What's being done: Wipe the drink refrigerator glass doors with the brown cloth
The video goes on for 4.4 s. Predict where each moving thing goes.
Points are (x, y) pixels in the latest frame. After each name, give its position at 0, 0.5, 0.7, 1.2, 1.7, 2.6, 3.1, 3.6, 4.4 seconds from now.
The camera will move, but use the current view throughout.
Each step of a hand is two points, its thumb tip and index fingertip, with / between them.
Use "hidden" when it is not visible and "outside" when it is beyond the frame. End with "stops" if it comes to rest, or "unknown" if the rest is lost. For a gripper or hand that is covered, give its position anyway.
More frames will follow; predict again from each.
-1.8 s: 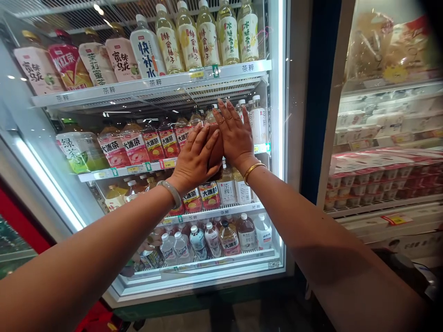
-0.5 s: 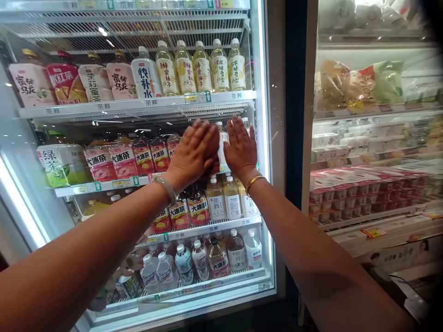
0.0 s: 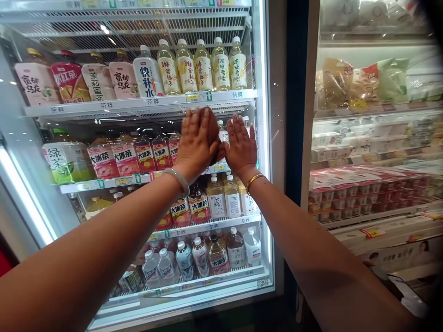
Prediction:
brown cloth: (206, 132) (214, 133) (221, 154) (222, 147) (228, 151) (223, 129) (222, 130) (233, 143) (235, 141)
left hand: (218, 144)/(212, 115) (223, 144)/(217, 115) (225, 166)/(228, 140) (226, 161)/(230, 134) (231, 166)/(232, 139) (231, 143)/(227, 113) (229, 146)/(228, 117) (236, 159)/(242, 131) (244, 156)/(239, 125)
right hand: (227, 140)/(227, 121) (230, 141)/(226, 121) (232, 139)/(226, 122) (232, 141)/(227, 123) (237, 143)/(230, 126) (240, 143)/(235, 124) (242, 140)/(244, 120) (243, 142)/(243, 123) (250, 140)/(247, 123)

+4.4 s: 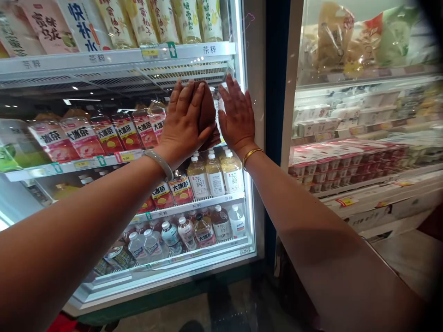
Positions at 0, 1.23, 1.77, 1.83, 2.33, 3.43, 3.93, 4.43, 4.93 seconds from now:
brown cloth: (201, 109) (206, 103) (213, 126) (213, 127) (211, 126) (208, 139) (203, 143) (199, 145) (200, 136)
left hand: (213, 127)/(203, 87) (227, 133)/(214, 86) (207, 144)/(200, 107) (205, 146)/(198, 112) (195, 142)/(186, 115) (196, 143)/(191, 119) (188, 146)/(186, 122) (187, 152)/(184, 127) (185, 150)/(183, 126)
right hand: (220, 108)/(217, 87) (220, 107)/(219, 86) (220, 117)/(209, 104) (216, 124)/(206, 106) (212, 142)/(207, 117) (212, 155)/(199, 133) (209, 157)/(194, 134) (203, 159)/(188, 138) (204, 153)/(190, 125)

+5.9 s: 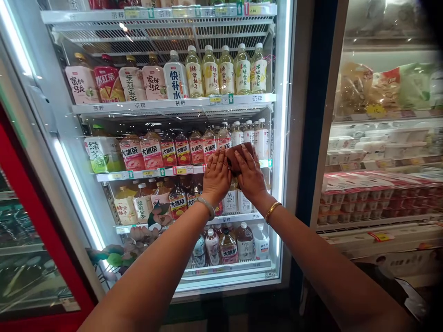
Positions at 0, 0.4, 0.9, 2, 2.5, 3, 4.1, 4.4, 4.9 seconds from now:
brown cloth: (240, 158) (241, 170) (241, 171) (221, 160) (219, 156) (216, 162) (218, 158) (211, 168) (202, 167)
left hand: (229, 170)/(228, 152) (227, 171)/(228, 152) (227, 170)/(227, 152) (211, 171)/(212, 153) (207, 170)/(206, 152) (207, 170)/(206, 153) (206, 170)/(204, 153) (200, 172)/(200, 154) (194, 173)/(192, 154)
right hand: (243, 171)/(237, 150) (243, 180)/(238, 162) (244, 182)/(241, 164) (225, 175)/(221, 153) (223, 173)/(218, 151) (223, 177)/(216, 157) (221, 173)/(214, 151) (218, 180)/(207, 162) (211, 182)/(198, 162)

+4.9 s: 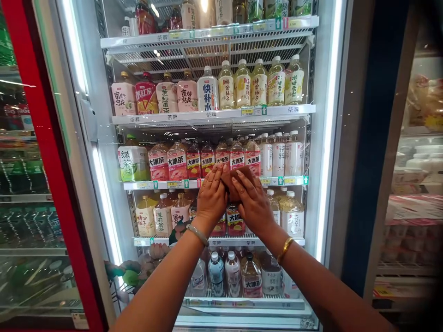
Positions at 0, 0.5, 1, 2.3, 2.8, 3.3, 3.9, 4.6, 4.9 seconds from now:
brown cloth: (236, 182) (228, 180) (223, 174) (216, 181) (215, 182) (214, 183) (201, 176) (192, 172) (189, 181)
left hand: (225, 187)/(227, 168) (217, 190)/(217, 171) (216, 190)/(217, 172) (208, 197)/(204, 174) unknown
right hand: (243, 199)/(234, 177) (234, 198)/(226, 176) (228, 194)/(220, 168) (225, 194)/(213, 175) unknown

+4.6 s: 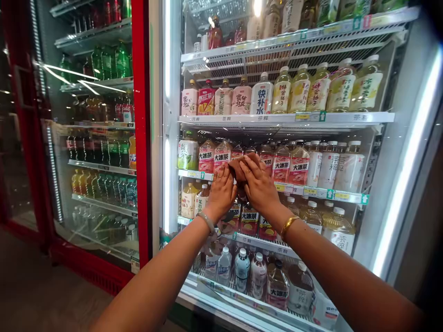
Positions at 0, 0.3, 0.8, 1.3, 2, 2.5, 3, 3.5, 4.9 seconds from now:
brown cloth: (242, 168) (239, 175) (230, 168) (225, 168) (215, 168) (212, 163) (212, 170) (215, 177) (199, 172)
left hand: (233, 186)/(233, 171) (232, 187)/(234, 175) (231, 186)/(227, 164) (234, 179)/(228, 159) (224, 178)/(220, 162) (220, 175)/(213, 156) (219, 183)/(214, 163) (221, 189)/(218, 169) (208, 180)/(197, 163)
right hand: (246, 181)/(239, 164) (244, 188)/(236, 169) (226, 184)/(221, 162) (235, 168)/(227, 154) (231, 174)/(224, 159) (230, 174)/(223, 158) (229, 175)/(223, 160) (226, 174)/(224, 158) (219, 183)/(216, 166)

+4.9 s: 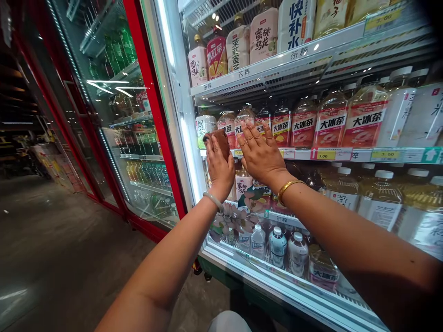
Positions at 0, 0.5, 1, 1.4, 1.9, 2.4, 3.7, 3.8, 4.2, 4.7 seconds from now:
brown cloth: (217, 146) (219, 146) (213, 136) (225, 145) (233, 164) (246, 172) (287, 177) (311, 188) (300, 180) (289, 179)
left hand: (228, 154)/(213, 135) (229, 156)/(218, 135) (222, 151)/(212, 125) (231, 161)/(225, 136) (248, 171)/(231, 152) (258, 181)/(243, 160) (305, 193)/(290, 169) (314, 201)/(307, 176) (311, 197)/(300, 170) (304, 195)/(289, 170)
right hand: (241, 155)/(236, 135) (241, 153)/(233, 134) (244, 152)/(235, 133) (245, 153)/(234, 134) (251, 158)/(241, 142) (263, 172)/(257, 154) (329, 191)/(324, 172) (337, 191)/(327, 174) (337, 194)/(324, 177) (337, 197)/(328, 179)

